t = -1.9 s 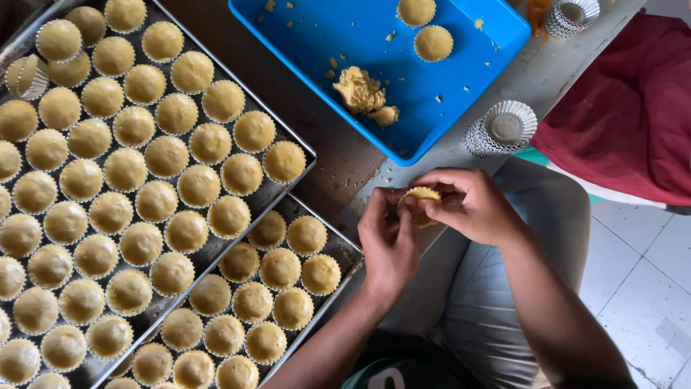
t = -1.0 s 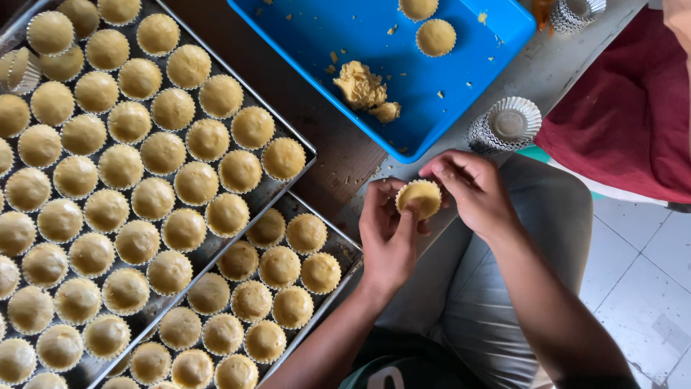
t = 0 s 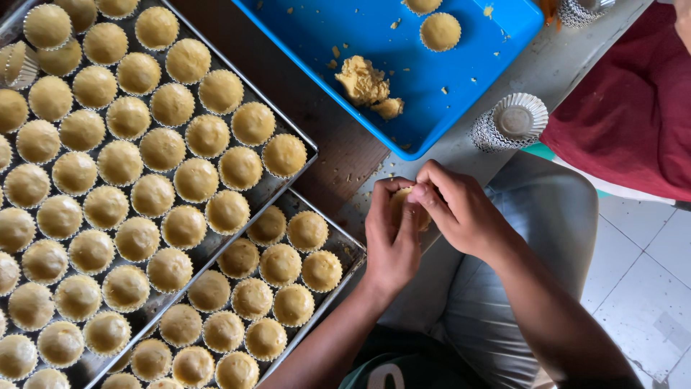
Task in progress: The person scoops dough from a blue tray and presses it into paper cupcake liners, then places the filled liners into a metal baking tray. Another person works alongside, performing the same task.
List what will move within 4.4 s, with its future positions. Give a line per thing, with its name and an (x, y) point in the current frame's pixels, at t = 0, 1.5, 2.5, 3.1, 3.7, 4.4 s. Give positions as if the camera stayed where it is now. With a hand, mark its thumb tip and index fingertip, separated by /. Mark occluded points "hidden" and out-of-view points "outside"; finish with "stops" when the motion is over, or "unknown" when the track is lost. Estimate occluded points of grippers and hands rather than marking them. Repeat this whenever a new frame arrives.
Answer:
left hand: (407, 194)/(411, 183) (401, 193)/(397, 186) (402, 191)/(400, 195) (412, 193)/(394, 189) stops
right hand: (418, 186)/(423, 200) (423, 175)/(422, 211) (418, 187)/(422, 201) (434, 166)/(429, 197) (437, 178)/(439, 197) (443, 164)/(436, 189)

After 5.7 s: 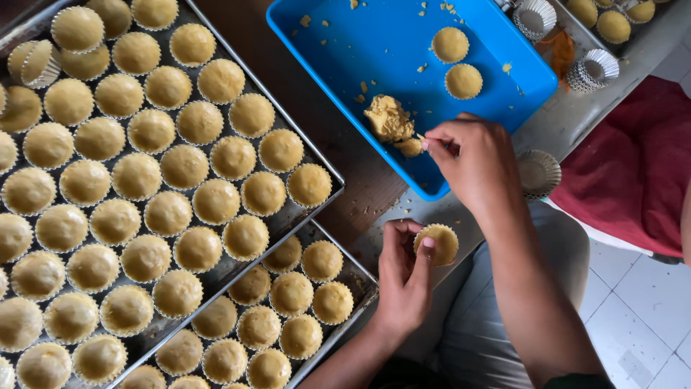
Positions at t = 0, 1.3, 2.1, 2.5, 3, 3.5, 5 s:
fluted metal tart mold lined with dough: (436, 244) (431, 74) (424, 68) stops
fluted metal tart mold: (538, 172) hidden (524, 195) (431, 239) (424, 238) (421, 233) (442, 246)
small lump of yellow dough: (409, 147) (409, 147) (409, 147) (409, 147) (448, 160) (421, 233) (446, 247)
left hand: (425, 238)/(423, 236) (424, 249)/(433, 216) (446, 254)/(435, 222) (431, 243)/(431, 217) (424, 243)/(425, 220) (425, 245)/(428, 224) (442, 243)/(445, 241)
right hand: (429, 144)/(427, 139) (427, 99)/(443, 39) (547, 183)/(538, 176) (424, 162)/(432, 138) (450, 166)/(442, 154) (436, 251)/(424, 244) (448, 238)/(457, 241)

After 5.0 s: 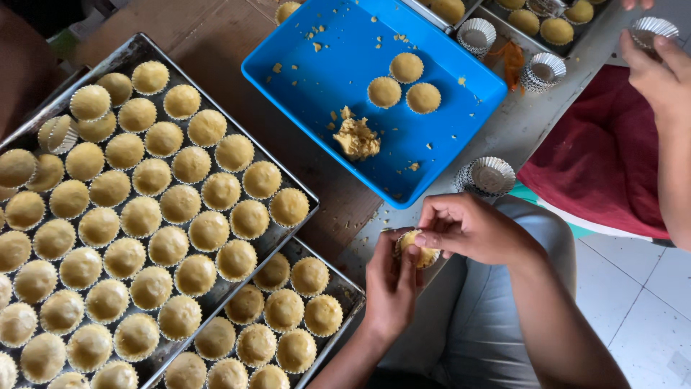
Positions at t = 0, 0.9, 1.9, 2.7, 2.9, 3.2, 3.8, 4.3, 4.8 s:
fluted metal tart mold: (417, 249) (414, 242) (418, 244) (420, 250) (417, 247) (420, 246) (426, 259) (426, 251) (425, 253)
small lump of yellow dough: (417, 249) (414, 242) (419, 245) (420, 250) (417, 247) (420, 246) (427, 260) (427, 253) (425, 254)
left hand: (412, 245)/(417, 243) (411, 241)/(411, 243) (405, 242)/(413, 227) (416, 245)/(415, 247) (409, 241)/(415, 246) (412, 241)/(413, 230) (409, 240)/(419, 238) (413, 239)/(422, 249) (414, 240)/(424, 234)
right hand: (416, 240)/(426, 242) (416, 237)/(439, 233) (414, 231)/(439, 237) (419, 241)/(431, 241) (418, 234)/(429, 238) (422, 239)/(429, 236) (420, 243)/(436, 243) (420, 240)/(443, 238) (424, 244)/(433, 241)

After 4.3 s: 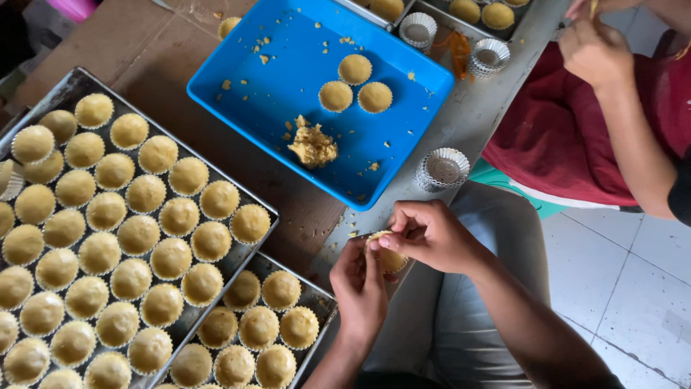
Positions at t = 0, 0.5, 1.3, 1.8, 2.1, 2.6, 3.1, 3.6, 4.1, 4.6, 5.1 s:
small lump of yellow dough: (390, 255) (388, 256) (383, 241) (386, 254) (382, 248) (385, 258) (378, 250) (384, 251) (381, 255) stops
left hand: (373, 243)/(385, 251) (374, 244)/(384, 236) (385, 244)/(377, 241) (372, 246)/(381, 238) (380, 246)/(379, 246) (372, 246)/(378, 246) (346, 248)/(375, 237) (353, 245)/(364, 237) (365, 245)/(372, 252) (373, 242)/(377, 243) (366, 245)/(373, 241)
right hand: (382, 243)/(404, 238) (387, 245)/(395, 242) (385, 243)/(395, 231) (383, 252)/(389, 242) (378, 242)/(383, 233) (380, 246)/(393, 245) (379, 235)/(383, 234) (376, 242)/(383, 238) (375, 249)/(372, 239) (372, 238)/(373, 238) (373, 239)/(378, 239)

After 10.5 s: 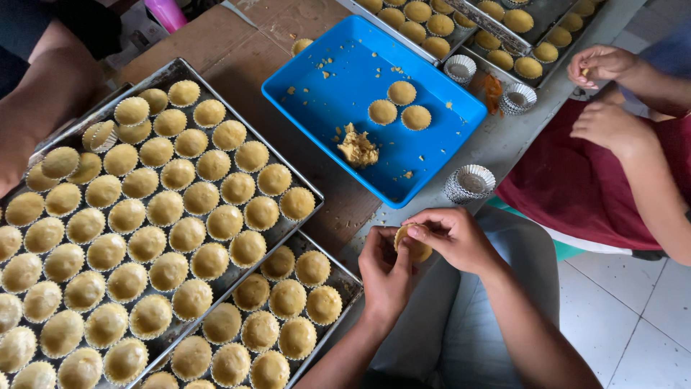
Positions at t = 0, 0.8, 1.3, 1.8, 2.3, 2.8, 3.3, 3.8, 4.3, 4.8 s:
fluted metal tart mold: (413, 242) (403, 238) (403, 242) (397, 238) (397, 236) (396, 240) (396, 241) (398, 243) (399, 244) (401, 250)
small lump of yellow dough: (413, 242) (403, 238) (403, 242) (397, 238) (397, 236) (396, 240) (396, 241) (398, 243) (399, 244) (401, 250)
left hand: (406, 236)/(404, 241) (390, 235)/(396, 225) (400, 230)/(392, 231) (392, 229)/(387, 225) (393, 225)/(392, 211) (404, 231)/(390, 221) (399, 228)/(397, 220) (402, 228)/(399, 224) (391, 234)/(391, 228) (392, 254)/(388, 230)
right hand: (409, 231)/(403, 228) (423, 209)/(417, 228) (419, 209)/(420, 234) (417, 215)/(414, 240) (414, 212)/(402, 219) (416, 218)/(415, 238) (415, 217)/(418, 236) (414, 215)/(410, 234) (421, 209)/(411, 221) (403, 229)/(403, 237)

